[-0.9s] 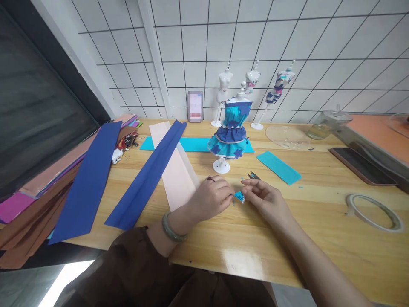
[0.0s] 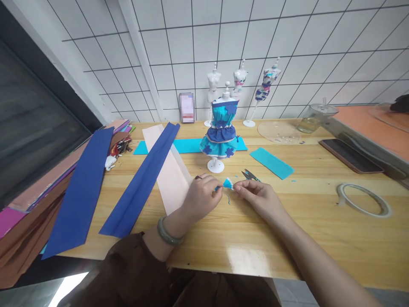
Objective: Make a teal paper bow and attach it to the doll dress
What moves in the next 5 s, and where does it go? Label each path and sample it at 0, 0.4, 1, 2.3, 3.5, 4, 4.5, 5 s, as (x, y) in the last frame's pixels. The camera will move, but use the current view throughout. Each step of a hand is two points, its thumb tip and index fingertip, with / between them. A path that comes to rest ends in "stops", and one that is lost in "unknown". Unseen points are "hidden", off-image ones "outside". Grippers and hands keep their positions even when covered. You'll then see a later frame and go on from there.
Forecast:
pleated teal paper bow: (226, 184) (230, 186) (229, 185) (231, 189) (235, 196) (231, 185) (231, 182) (233, 193)
white tape roll: (364, 200) (364, 200) (364, 200) (364, 200) (364, 200) (352, 194) (325, 197) (251, 205)
left hand: (221, 188)/(224, 190) (223, 192)/(225, 194) (222, 189)/(225, 192) (223, 193)/(227, 194) (226, 194)/(229, 197) (225, 188)/(228, 189) (230, 186)/(229, 186) (232, 198)/(235, 199)
right hand: (235, 187)/(235, 190) (236, 186)/(235, 189) (233, 189)/(233, 187) (232, 196)/(230, 178) (232, 197)/(229, 195) (349, 194)/(342, 184) (321, 204)/(316, 203) (249, 204)/(252, 207)

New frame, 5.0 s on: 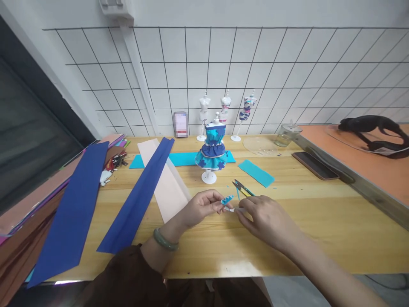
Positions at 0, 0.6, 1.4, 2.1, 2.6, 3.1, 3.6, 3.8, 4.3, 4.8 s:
pleated teal paper bow: (226, 200) (225, 201) (225, 199) (228, 204) (225, 202) (224, 200) (222, 195) (222, 191) (226, 194) (225, 193)
white tape roll: (242, 211) (242, 212) (242, 207) (237, 209) (239, 212) (238, 209) (243, 218) (240, 225) (227, 222) (228, 228)
left hand: (225, 204)/(228, 205) (223, 204)/(225, 205) (222, 204)/(223, 206) (225, 209)/(226, 210) (223, 206)/(223, 208) (221, 205)/(224, 208) (219, 200)/(220, 202) (220, 196)/(221, 198) (220, 201)/(224, 201) (220, 198)/(224, 197)
right hand: (239, 210)/(243, 212) (242, 215)/(243, 216) (248, 227)/(242, 219) (238, 225)/(233, 223) (274, 214)/(273, 207) (230, 218)/(234, 217) (241, 220)/(238, 217) (240, 222)/(239, 223) (227, 208)/(229, 212) (225, 205)/(228, 208)

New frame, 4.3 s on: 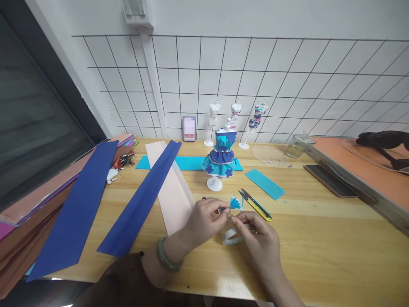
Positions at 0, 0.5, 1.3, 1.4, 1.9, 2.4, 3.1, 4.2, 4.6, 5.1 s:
white tape roll: (234, 235) (234, 241) (232, 240) (232, 240) (231, 242) (231, 245) (233, 250) (226, 248) (220, 241) (220, 241)
right hand: (234, 220)/(236, 225) (232, 216)/(235, 220) (233, 213)/(238, 218) (234, 212)/(238, 218) (234, 211)/(238, 217) (234, 212)/(238, 218) (233, 212)/(235, 218) (231, 214)/(231, 213) (236, 214)/(239, 202) (237, 220)/(232, 216)

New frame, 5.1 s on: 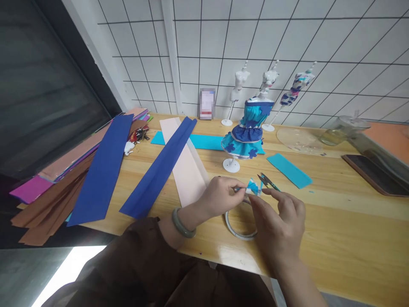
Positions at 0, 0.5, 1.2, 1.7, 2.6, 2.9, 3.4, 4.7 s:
left hand: (246, 190)/(251, 191) (245, 192)/(250, 193) (248, 192)/(245, 201) (242, 184)/(242, 192) (247, 187)/(248, 192) (247, 184)/(247, 194) (253, 190)/(255, 196) (253, 197)/(256, 196)
right hand: (256, 202)/(252, 197) (255, 202)/(250, 197) (254, 202)/(246, 197) (246, 209)/(238, 203) (249, 198)/(249, 196) (249, 201)/(246, 194) (257, 195)/(253, 194) (260, 194)/(258, 196)

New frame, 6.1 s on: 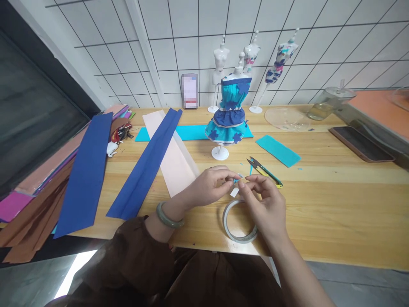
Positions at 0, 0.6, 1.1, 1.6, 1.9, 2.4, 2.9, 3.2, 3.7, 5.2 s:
pleated teal paper bow: (236, 181) (235, 177) (236, 177) (241, 177) (243, 179) (246, 181) (246, 183) (246, 186) (248, 182) (247, 180)
white tape roll: (240, 221) (240, 221) (240, 221) (240, 221) (240, 221) (232, 223) (230, 227) (231, 229) (232, 227) (235, 224)
left hand: (235, 183)/(243, 180) (231, 181)/(242, 178) (231, 181)/(240, 175) (233, 181)/(240, 175) (234, 182)/(239, 171) (239, 183)/(239, 171) (240, 187)/(240, 176) (239, 188)/(238, 180) (241, 188)/(242, 179) (241, 185)/(242, 183)
right hand: (242, 185)/(246, 180) (238, 187)/(236, 187) (240, 185)/(238, 185) (241, 183)/(239, 177) (239, 186)/(234, 180) (241, 186)/(241, 184) (241, 190)/(242, 187) (240, 190)/(243, 189) (243, 190)/(241, 181) (245, 185)/(244, 185)

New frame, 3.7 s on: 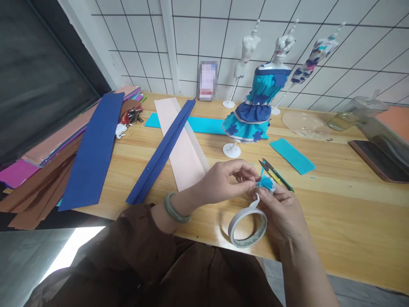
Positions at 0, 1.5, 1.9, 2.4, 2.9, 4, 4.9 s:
pleated teal paper bow: (265, 183) (264, 181) (261, 179) (260, 176) (257, 174) (255, 177) (251, 180)
left hand: (260, 188)/(261, 179) (259, 185)/(259, 183) (253, 185)/(259, 182) (250, 182)/(253, 181) (247, 179)/(247, 181) (250, 180)/(254, 181) (251, 182)/(251, 181)
right hand: (257, 191)/(256, 182) (260, 186)/(259, 186) (260, 183)/(258, 185) (259, 184)/(256, 181) (252, 186)/(253, 179) stops

